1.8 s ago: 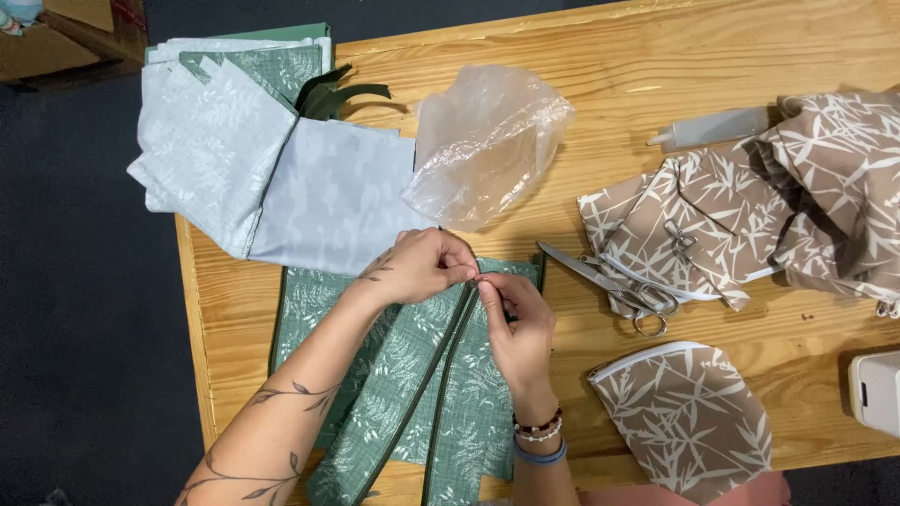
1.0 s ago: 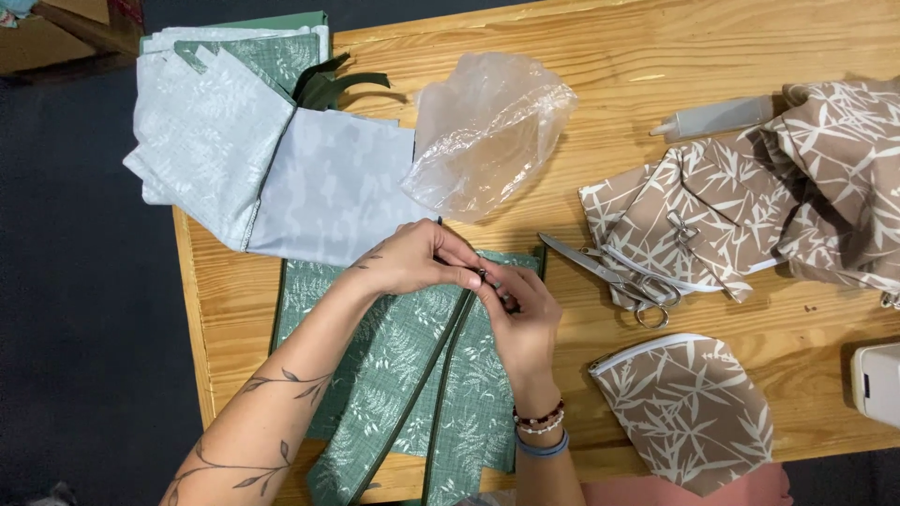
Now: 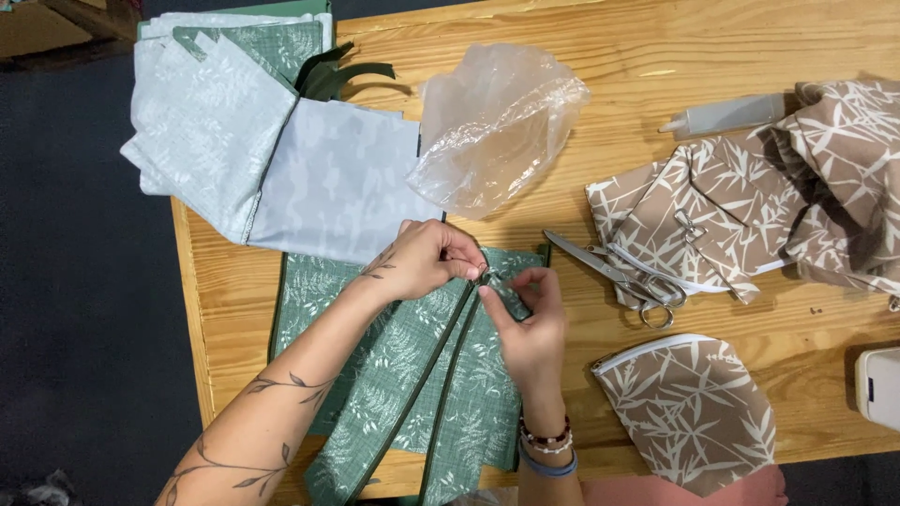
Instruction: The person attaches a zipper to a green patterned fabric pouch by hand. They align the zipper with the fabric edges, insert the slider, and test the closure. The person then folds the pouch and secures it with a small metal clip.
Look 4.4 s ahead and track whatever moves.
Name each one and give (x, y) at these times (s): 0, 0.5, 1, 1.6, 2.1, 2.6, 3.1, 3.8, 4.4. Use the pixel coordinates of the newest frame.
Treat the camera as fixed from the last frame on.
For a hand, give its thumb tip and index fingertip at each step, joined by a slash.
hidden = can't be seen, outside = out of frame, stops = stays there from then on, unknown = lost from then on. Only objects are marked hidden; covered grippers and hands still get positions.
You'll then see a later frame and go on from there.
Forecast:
small metal zipper slider: (482, 278) (482, 284) (480, 289) (480, 284) (479, 283) (475, 294) (475, 288) (479, 288) (464, 309)
left hand: (482, 275)/(484, 271) (484, 277)/(486, 271) (482, 286)/(485, 280) (481, 279)/(488, 277) (475, 276)/(486, 276) (486, 292)/(478, 278) (494, 286)/(476, 269) (487, 279)/(472, 278) (483, 248)/(494, 263)
right hand: (484, 288)/(518, 284) (479, 296)/(518, 283) (482, 302)/(518, 284) (479, 299)/(517, 284) (477, 296)/(514, 282) (475, 298)/(512, 284) (469, 302)/(489, 292) (487, 295)/(488, 293) (468, 318)/(469, 310)

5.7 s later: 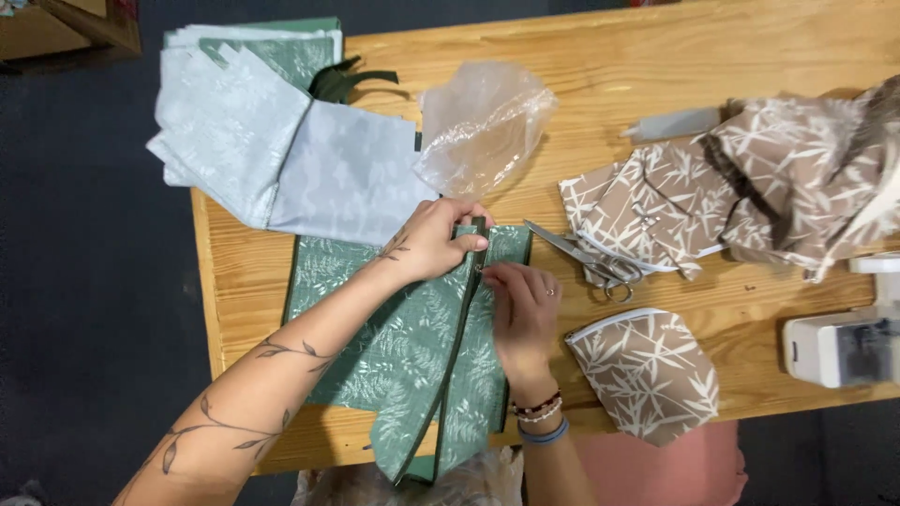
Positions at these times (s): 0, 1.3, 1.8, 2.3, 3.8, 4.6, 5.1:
green leaf-print fabric strip with zipper tape: (426, 358) (379, 385) (387, 365) (380, 387) (401, 386) (405, 379) (393, 386)
green leaf-print fabric strip with zipper tape: (471, 368) (383, 396) (391, 372) (383, 393) (403, 393) (407, 386) (395, 393)
small metal zipper slider: (480, 268) hidden hidden (560, 380) hidden hidden hidden
left hand: (487, 245)/(485, 221) (237, 388)/(234, 365) (245, 363)/(248, 351) (220, 355)/(234, 360) (359, 378)/(376, 354) (318, 444)/(317, 384) (232, 384)/(234, 358)
right hand: (491, 276)/(484, 273) (575, 362)/(567, 352) (542, 352)/(558, 332) (542, 392)/(563, 366) (496, 354)/(496, 335) (504, 398)/(520, 349) (509, 394)/(520, 350)

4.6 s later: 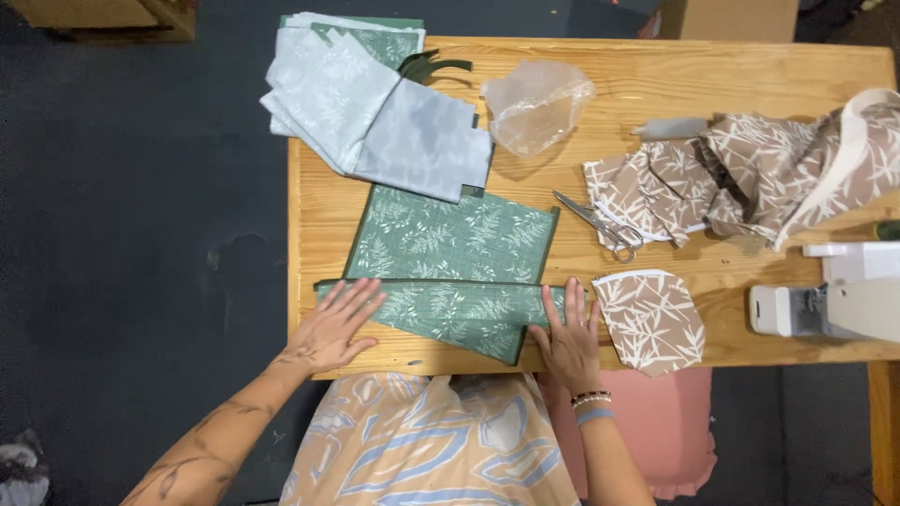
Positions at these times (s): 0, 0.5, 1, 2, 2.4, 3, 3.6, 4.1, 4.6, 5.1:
green leaf-print fabric strip with zipper tape: (453, 301) (449, 302) (451, 296) (459, 311) (421, 296) (436, 272) (407, 296) (409, 266) (400, 310) (412, 340)
green leaf-print fabric strip with zipper tape: (454, 306) (449, 308) (451, 302) (456, 317) (413, 305) (412, 313) (387, 345) (391, 305) (424, 300) (450, 349)
left hand: (381, 344)/(387, 295) (316, 291)/(316, 272) (326, 301)/(326, 287) (360, 305)/(360, 295) (393, 298)/(363, 268) (419, 313)/(390, 240) (386, 334)/(361, 301) (407, 335)/(305, 179) (359, 338)/(348, 295) (399, 370)/(380, 320)
right hand: (528, 326)/(544, 286) (537, 314)/(546, 283) (471, 292)/(468, 286) (379, 268)/(371, 268) (402, 249)/(392, 250) (497, 233)/(492, 211) (478, 270)/(467, 236) (449, 281)/(480, 270) (414, 348)/(424, 318) (482, 346)/(482, 310)

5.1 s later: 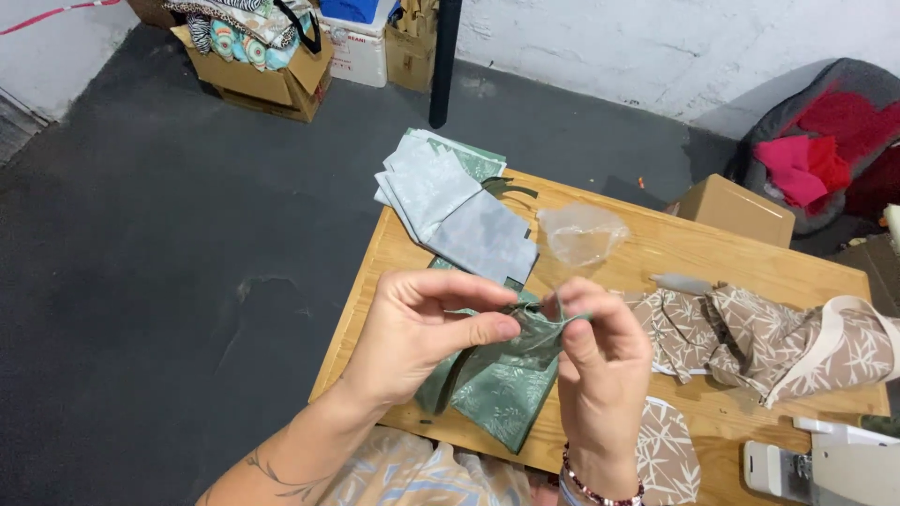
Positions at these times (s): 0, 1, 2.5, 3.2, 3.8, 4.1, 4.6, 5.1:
green leaf-print fabric strip with zipper tape: (485, 351) (490, 333) (397, 288) (421, 314) (419, 304) (427, 296) (488, 310) (504, 390)
green leaf-print fabric strip with zipper tape: (541, 335) (555, 332) (598, 368) (594, 390) (600, 387) (603, 371) (587, 362) (519, 386)
small metal zipper slider: hidden hidden hidden (495, 336) (485, 341) (499, 332) (542, 356) (410, 423)
left hand: (516, 330)/(511, 298) (523, 320)/(515, 313) (306, 227)/(304, 230) (356, 286)/(350, 277) (485, 348)/(485, 350) (495, 337)/(495, 346) (539, 352)/(533, 359) (418, 434)/(411, 437)
right hand: (569, 329)/(565, 316) (526, 334)/(541, 304) (727, 425)/(733, 421) (623, 374)/(642, 371) (486, 336)/(487, 323) (491, 344)/(496, 321) (567, 309)/(570, 319) (630, 332)/(629, 337)

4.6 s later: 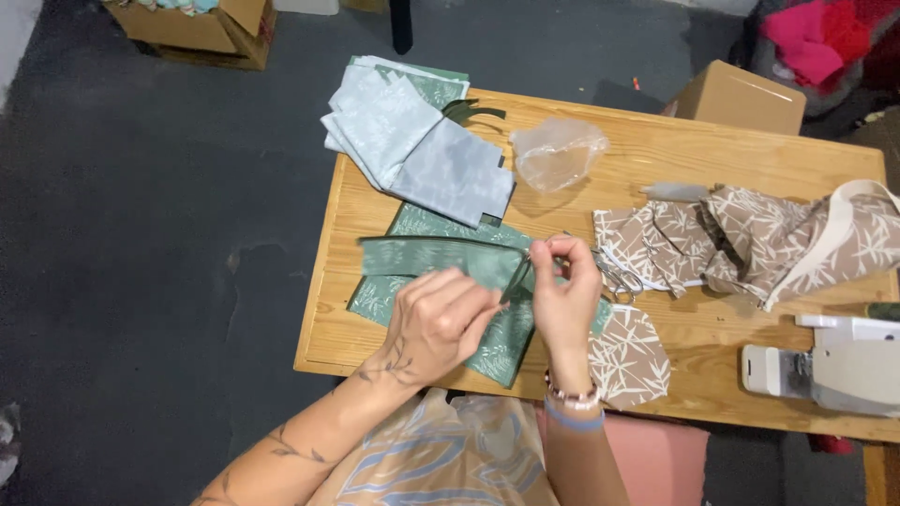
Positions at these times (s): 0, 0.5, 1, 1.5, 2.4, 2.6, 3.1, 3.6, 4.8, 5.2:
green leaf-print fabric strip with zipper tape: (443, 259) (479, 337) (404, 324) (387, 315) (381, 319) (382, 316) (407, 340) (430, 351) (443, 334) (450, 321)
green leaf-print fabric strip with zipper tape: (562, 298) (501, 328) (404, 306) (375, 301) (383, 310) (384, 308) (418, 339) (456, 360) (500, 335) (497, 301)
small metal zipper slider: (503, 302) (357, 397) hidden hidden hidden hidden hidden hidden hidden hidden
left hand: (498, 299)/(492, 308) (365, 408)/(360, 411) (310, 387)/(300, 378) (255, 329)/(250, 320) (262, 336)/(259, 321) (253, 339)/(254, 328) (355, 418)/(365, 410) (468, 289)/(469, 270) (452, 268)/(441, 254) (459, 270)/(456, 256)
right hand: (536, 244)/(540, 254) (620, 254)/(619, 260) (564, 266)/(563, 266) (508, 299)/(521, 279) (492, 301)/(498, 293) (502, 287)/(504, 282) (501, 251)/(488, 255) (483, 315)/(486, 312) (482, 277)/(486, 262) (485, 267)/(498, 242)

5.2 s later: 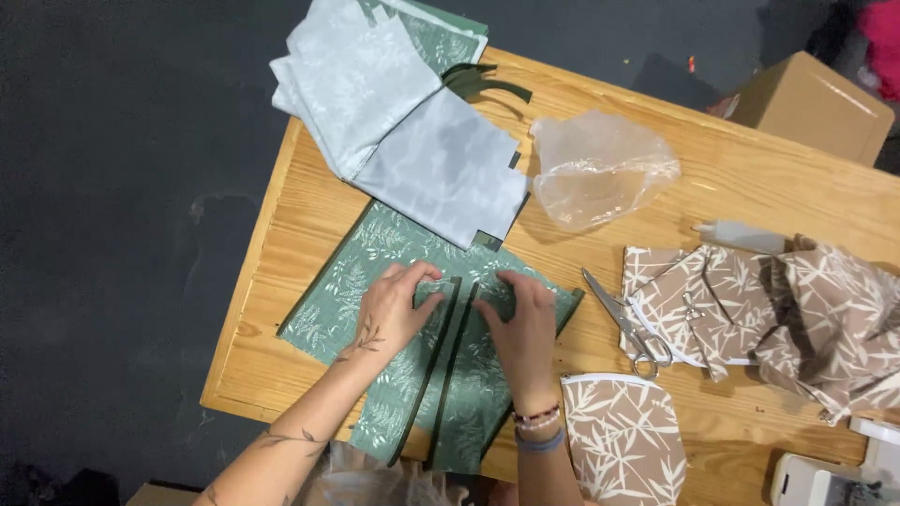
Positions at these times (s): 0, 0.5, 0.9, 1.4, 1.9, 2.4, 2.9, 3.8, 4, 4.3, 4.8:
small metal zipper slider: hidden (540, 311) (522, 321) (457, 338) (458, 348) (469, 336) (461, 327) (510, 320) (494, 316) (484, 317) (483, 285)
left hand: (439, 299)/(438, 281) (438, 296)/(432, 284) (450, 331)/(452, 315) (453, 341)/(463, 338) (452, 346)/(456, 333) (460, 342)/(469, 332) (459, 336)/(432, 337) (450, 337)/(454, 320) (445, 338)/(451, 316) (450, 336)/(456, 314) (454, 294)/(457, 267)
right hand: (474, 304)/(499, 275) (543, 320)/(540, 305) (528, 329)/(519, 320) (460, 349)/(459, 341) (458, 359)/(457, 342) (480, 343)/(476, 338) (464, 329)/(464, 316) (518, 319)/(512, 317) (497, 312)/(494, 314) (488, 312)/(485, 314) (493, 284)/(485, 283)

